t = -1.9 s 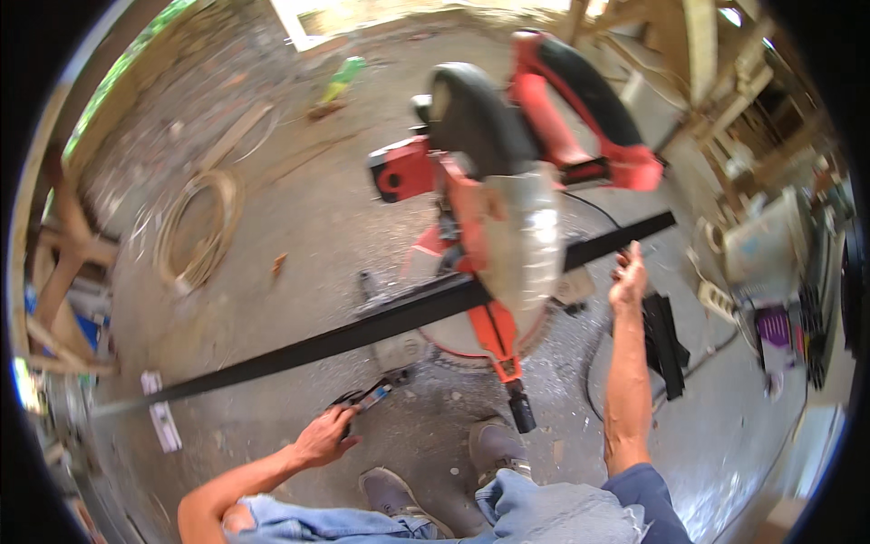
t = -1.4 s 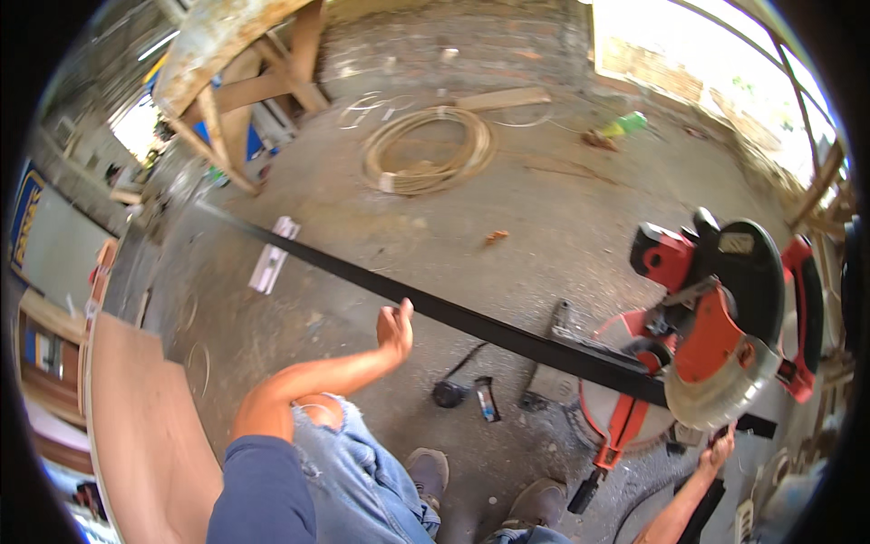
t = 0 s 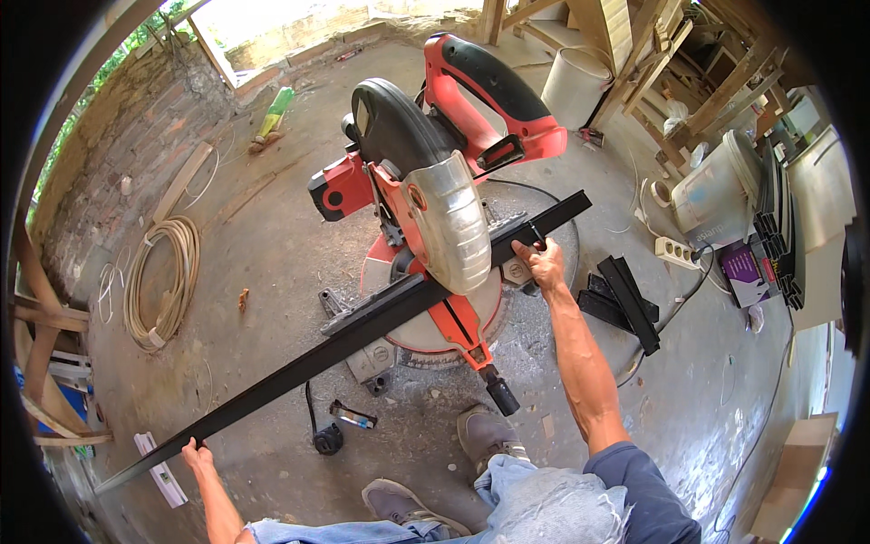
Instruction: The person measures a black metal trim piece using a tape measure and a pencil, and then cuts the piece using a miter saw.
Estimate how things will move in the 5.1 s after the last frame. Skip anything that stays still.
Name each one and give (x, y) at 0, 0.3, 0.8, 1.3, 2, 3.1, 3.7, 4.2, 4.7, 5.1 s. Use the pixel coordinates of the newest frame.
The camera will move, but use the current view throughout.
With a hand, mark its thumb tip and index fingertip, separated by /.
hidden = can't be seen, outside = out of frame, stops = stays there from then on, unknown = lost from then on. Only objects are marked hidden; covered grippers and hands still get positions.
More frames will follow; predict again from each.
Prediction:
long black metal trim: (347, 340) (351, 337) (354, 334) (366, 327) (399, 304) (400, 307) (396, 308) (393, 312) (382, 315) (373, 319)
red and black miter saw: (424, 218) (424, 218) (424, 218) (424, 218) (424, 218) (424, 218) (424, 218) (424, 218) (424, 218) (415, 193)
dark green pencil: (538, 239) (541, 239) (540, 238) (542, 237) (622, 267) (645, 296) (628, 317) hidden hidden hidden
short black metal trim piece: (629, 302) (629, 302) (629, 302) (629, 302) (646, 312) (628, 273) (644, 266) stops
left hand: (187, 433)/(185, 432) (191, 430)/(189, 428) (191, 428)/(190, 426) (257, 378)/(248, 361) (380, 334)/(386, 311) stops
right hand: (509, 246)/(533, 248) (513, 245)/(535, 250) (514, 243)/(535, 247) (516, 244)/(532, 249) (599, 282)/(614, 262) (636, 301)/(639, 281) (609, 331)/(618, 302) (605, 326)/(619, 299) (556, 328)/(570, 290) (450, 88)/(446, 96)

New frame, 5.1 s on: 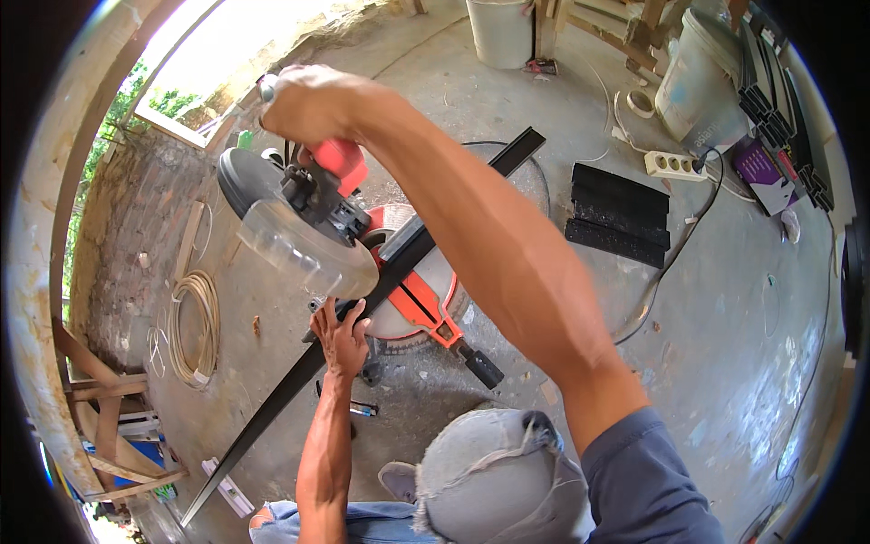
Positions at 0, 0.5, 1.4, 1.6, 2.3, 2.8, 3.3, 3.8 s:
long black metal trim: (351, 318) hidden hidden hidden hidden hidden hidden (309, 360)
red and black miter saw: (306, 211) (350, 256) (369, 263) (366, 264) (364, 266) (364, 264) (359, 261) (350, 255)
right hand: (267, 125)/(290, 121) (400, 262)/(397, 190) (433, 295)/(426, 213) (432, 295)/(422, 211) (430, 294)/(421, 211) (429, 289)/(424, 215) (405, 264)/(420, 222) (394, 245)/(415, 229)

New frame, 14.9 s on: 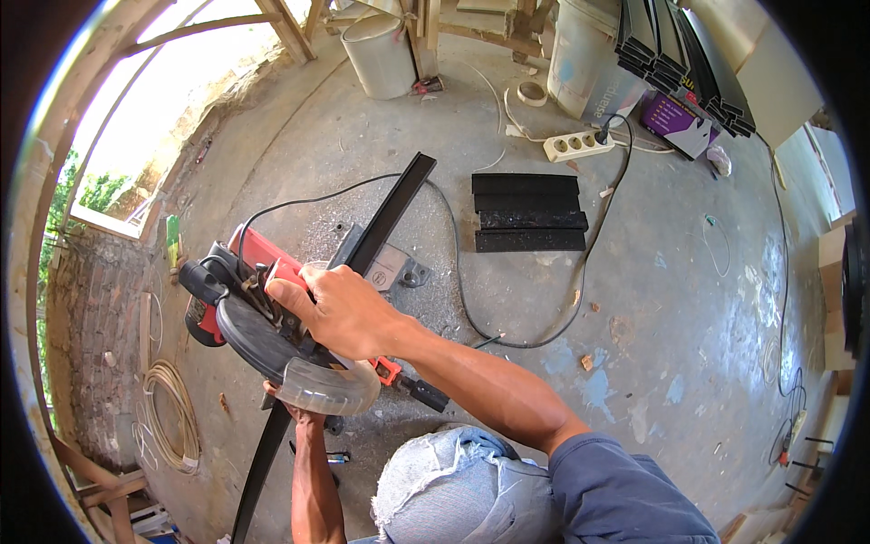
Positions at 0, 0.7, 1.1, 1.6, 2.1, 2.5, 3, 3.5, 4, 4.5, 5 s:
right hand: (272, 285)/(310, 301) (266, 282)/(306, 298) (270, 284)/(309, 301) (278, 291)/(310, 280) (286, 295)/(313, 278) (285, 292)/(312, 282) (278, 288)/(306, 278) (278, 290)/(307, 280) (282, 292)/(312, 278) (286, 295)/(314, 281) (294, 301)/(324, 303)

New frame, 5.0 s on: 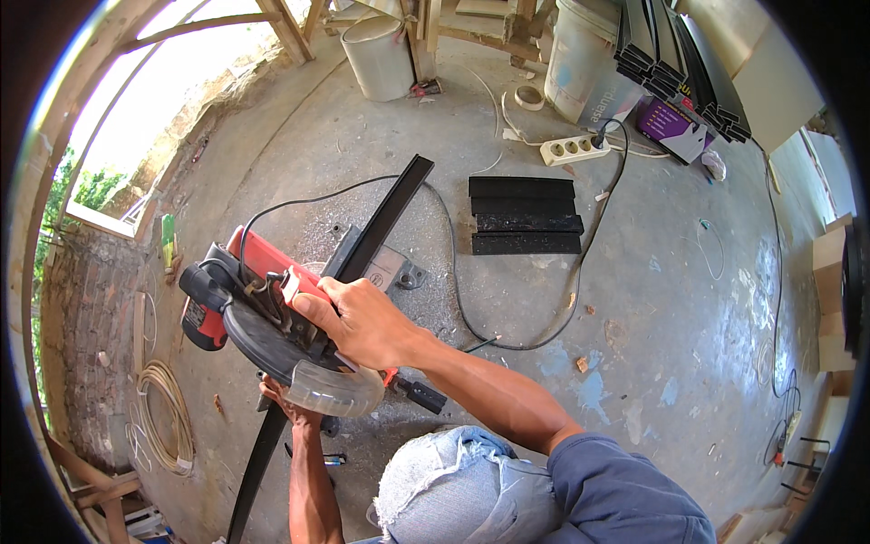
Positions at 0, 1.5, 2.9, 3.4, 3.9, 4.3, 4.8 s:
long black metal trim: (275, 422) (277, 415) (285, 416) (272, 437) (278, 458) stops
medium-length black metal trim piece: hidden hidden (346, 266) (379, 240) (322, 226) (145, 447) (139, 479)
red and black miter saw: (281, 328) (291, 329) (229, 287) stops
left hand: (324, 380)/(307, 372) (319, 374)/(304, 366) (315, 373)/(302, 358) (296, 408)/(286, 375) (283, 469)/(250, 430) (188, 466)/(173, 440) (144, 477)/(141, 463)
right hand: (297, 300)/(325, 303) (329, 312)/(348, 317) (234, 167)/(245, 178) (400, 209)/(414, 220) (351, 240)/(339, 210) (171, 478)/(161, 468) (320, 471)/(318, 461)

